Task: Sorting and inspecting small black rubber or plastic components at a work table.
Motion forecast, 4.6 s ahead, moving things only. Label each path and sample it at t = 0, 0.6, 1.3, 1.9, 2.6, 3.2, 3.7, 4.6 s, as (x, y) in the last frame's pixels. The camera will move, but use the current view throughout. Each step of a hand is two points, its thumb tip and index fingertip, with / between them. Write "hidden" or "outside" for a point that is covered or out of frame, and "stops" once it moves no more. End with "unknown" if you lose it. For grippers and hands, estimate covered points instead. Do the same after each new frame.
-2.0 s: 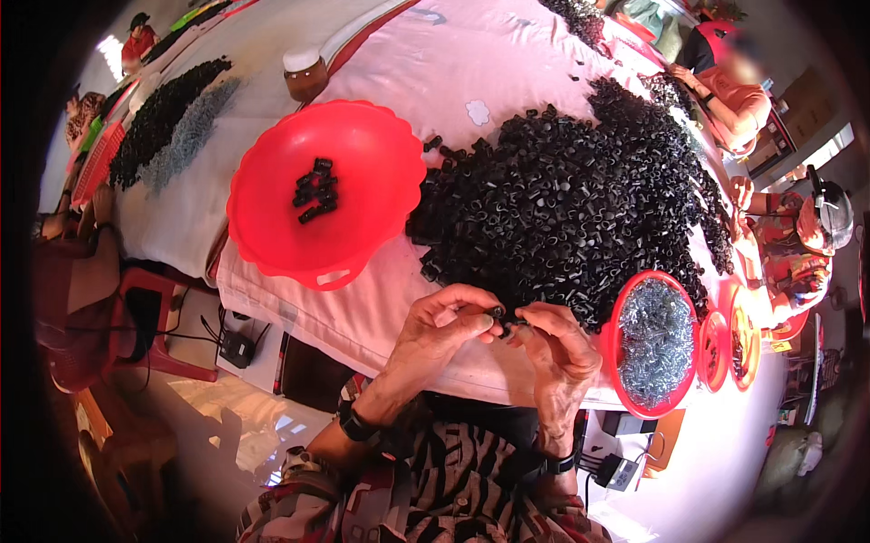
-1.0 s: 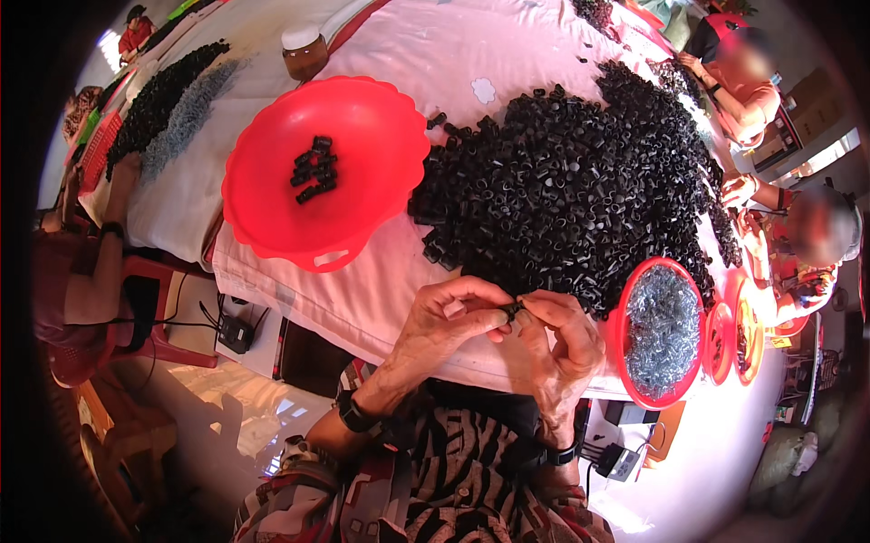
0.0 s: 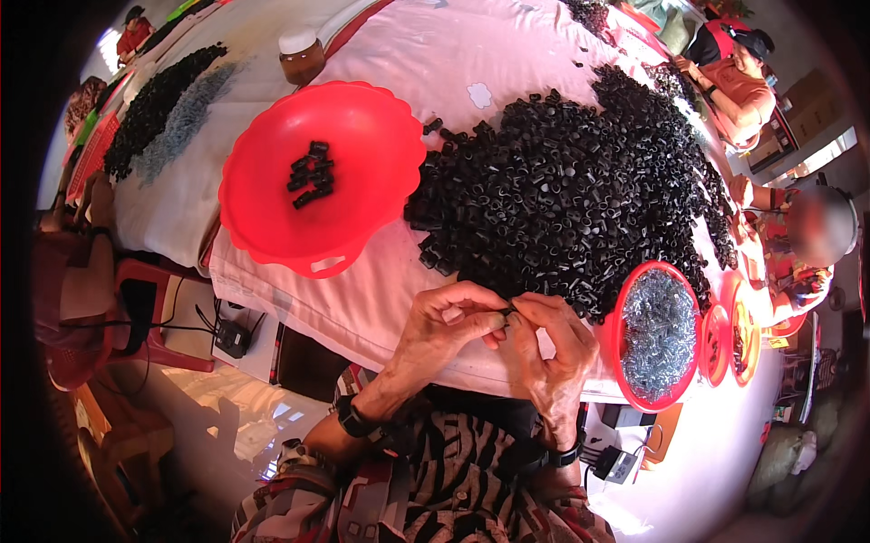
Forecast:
small black plastic clip: (507, 311) (509, 298) (502, 301) (500, 302) (500, 309) (387, 231) (336, 198) (336, 198)
left hand: (499, 322)/(505, 308) (496, 303)/(504, 297) (491, 307)/(499, 296) (486, 302)/(492, 299) (483, 300)/(494, 300) (382, 253)/(375, 233) (433, 293)/(438, 285) (449, 283)/(459, 256)
right hand: (518, 320)/(522, 302) (502, 317)/(520, 283) (491, 316)/(511, 288) (489, 318)/(504, 293) (487, 317)/(512, 298) (551, 348)/(569, 332) (560, 339)/(568, 330) (524, 342)/(526, 331)

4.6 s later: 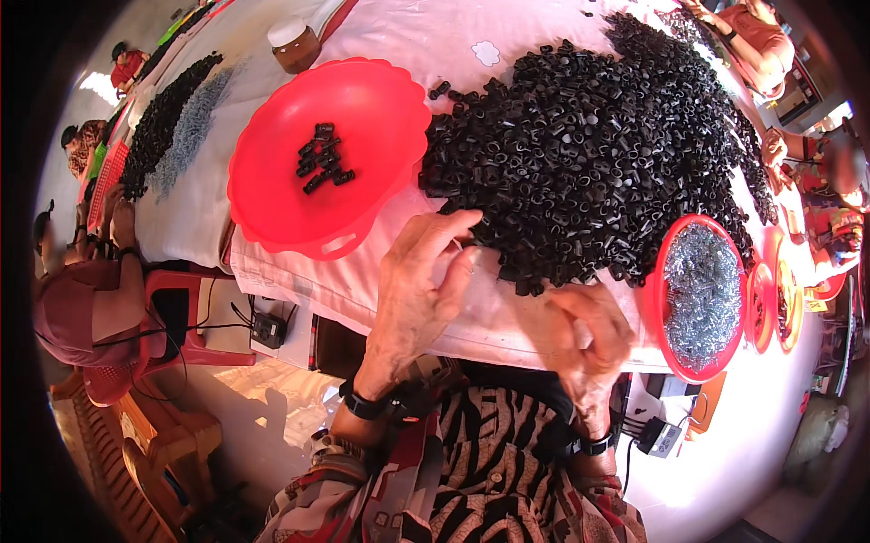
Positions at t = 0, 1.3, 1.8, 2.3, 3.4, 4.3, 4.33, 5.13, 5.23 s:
small black plastic clip: hidden (484, 260) (535, 284) (538, 284) (482, 256) (439, 247) (441, 247) (469, 250) (470, 252)
left hand: (470, 252)/(478, 222) (480, 264)/(494, 241) (521, 295)/(520, 277) (527, 301)/(525, 281) (480, 274)/(476, 244) (433, 264)/(437, 237) (435, 264)/(438, 237) (464, 262)/(469, 241) (466, 263)/(472, 242)
right hand: (555, 310)/(556, 298) (508, 303)/(506, 289) (562, 292)/(569, 278) (550, 294)/(557, 282) (552, 274)/(557, 260) (471, 281)/(472, 260) (472, 282)/(473, 261) (570, 298)/(577, 285) (574, 298)/(578, 285)

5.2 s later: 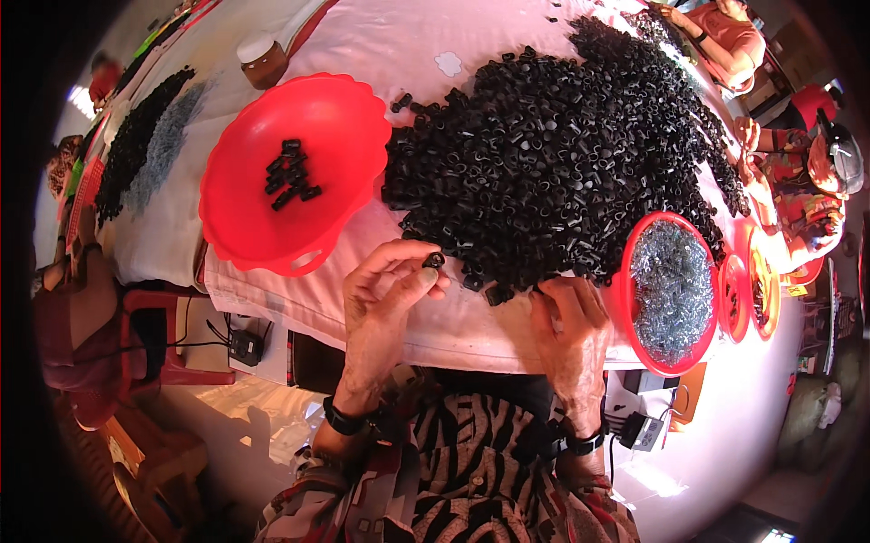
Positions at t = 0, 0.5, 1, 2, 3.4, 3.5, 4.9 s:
small black plastic clip: (434, 261) (488, 287) (502, 298) (502, 300) (496, 285) (495, 285) (432, 247)
small black plastic clip half: hidden (550, 279) (514, 291) hidden hidden hidden hidden
left hand: (429, 272)/(435, 251) (476, 298)/(487, 278) (492, 312)/(496, 289) (493, 314)/(499, 293) (486, 292)/(487, 287) (485, 291)/(486, 287) (423, 271)/(412, 251)
right hand: (542, 301)/(545, 287) (550, 306)/(552, 291) (521, 305)/(521, 286) (513, 302)/(517, 291) (487, 305)/(503, 273) (486, 305)/(502, 273) (512, 316)/(539, 303)

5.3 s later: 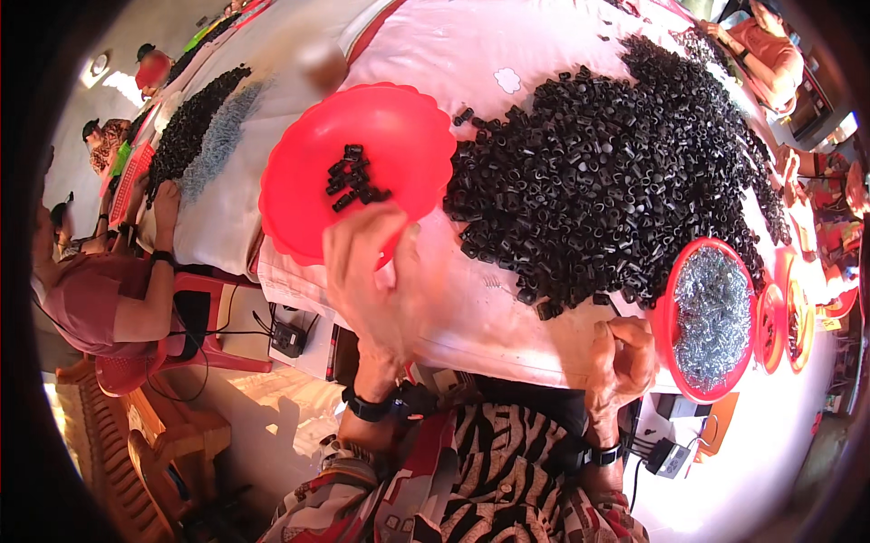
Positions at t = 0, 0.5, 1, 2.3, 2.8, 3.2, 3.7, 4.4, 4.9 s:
small black plastic clip: hidden hidden hidden (521, 296) (542, 312) (539, 316) (518, 297) (483, 273) (486, 275)
left hand: (407, 230)/(402, 219) (484, 295)/(495, 283) (513, 337)/(522, 303) (509, 307)/(516, 290) (522, 326)/(532, 304) (524, 326)/(533, 306) (513, 313)/(518, 292) (482, 289)/(486, 263) (482, 289)/(488, 266)
right hand: (597, 327)/(612, 330) (593, 330)/(608, 330) (533, 346)/(534, 330) (576, 330)/(577, 313) (556, 324)/(561, 309) (546, 326)/(557, 311) (560, 324)/(565, 310) (527, 294)/(522, 277) (518, 315)/(518, 298)

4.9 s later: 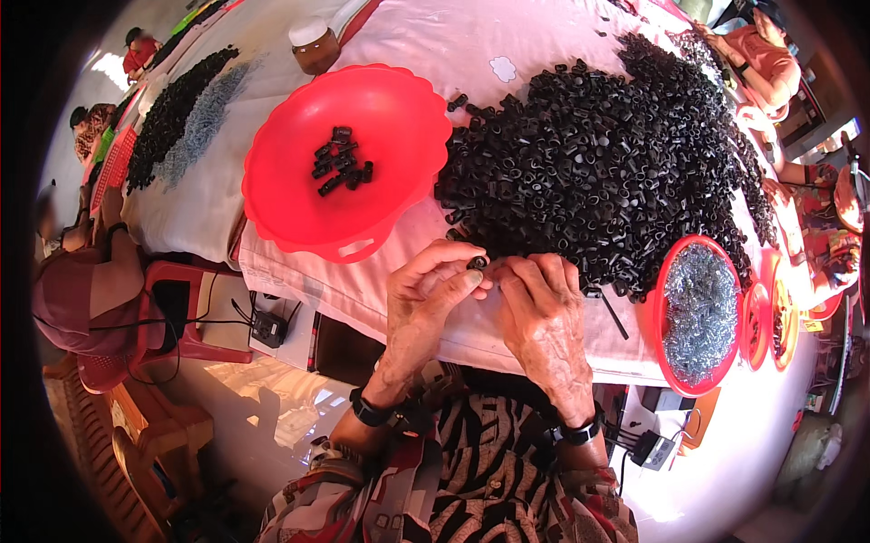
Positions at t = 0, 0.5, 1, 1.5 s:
small black plastic clip: (477, 263) (512, 289) (530, 297) (529, 291)
left hand: (473, 277)/(479, 253) (505, 296)/(507, 270) (522, 306)/(523, 287) (519, 300)/(522, 278)
right hand: (508, 305)/(508, 287) (545, 302)/(558, 284) (548, 298)/(554, 286) (540, 300)/(547, 283)

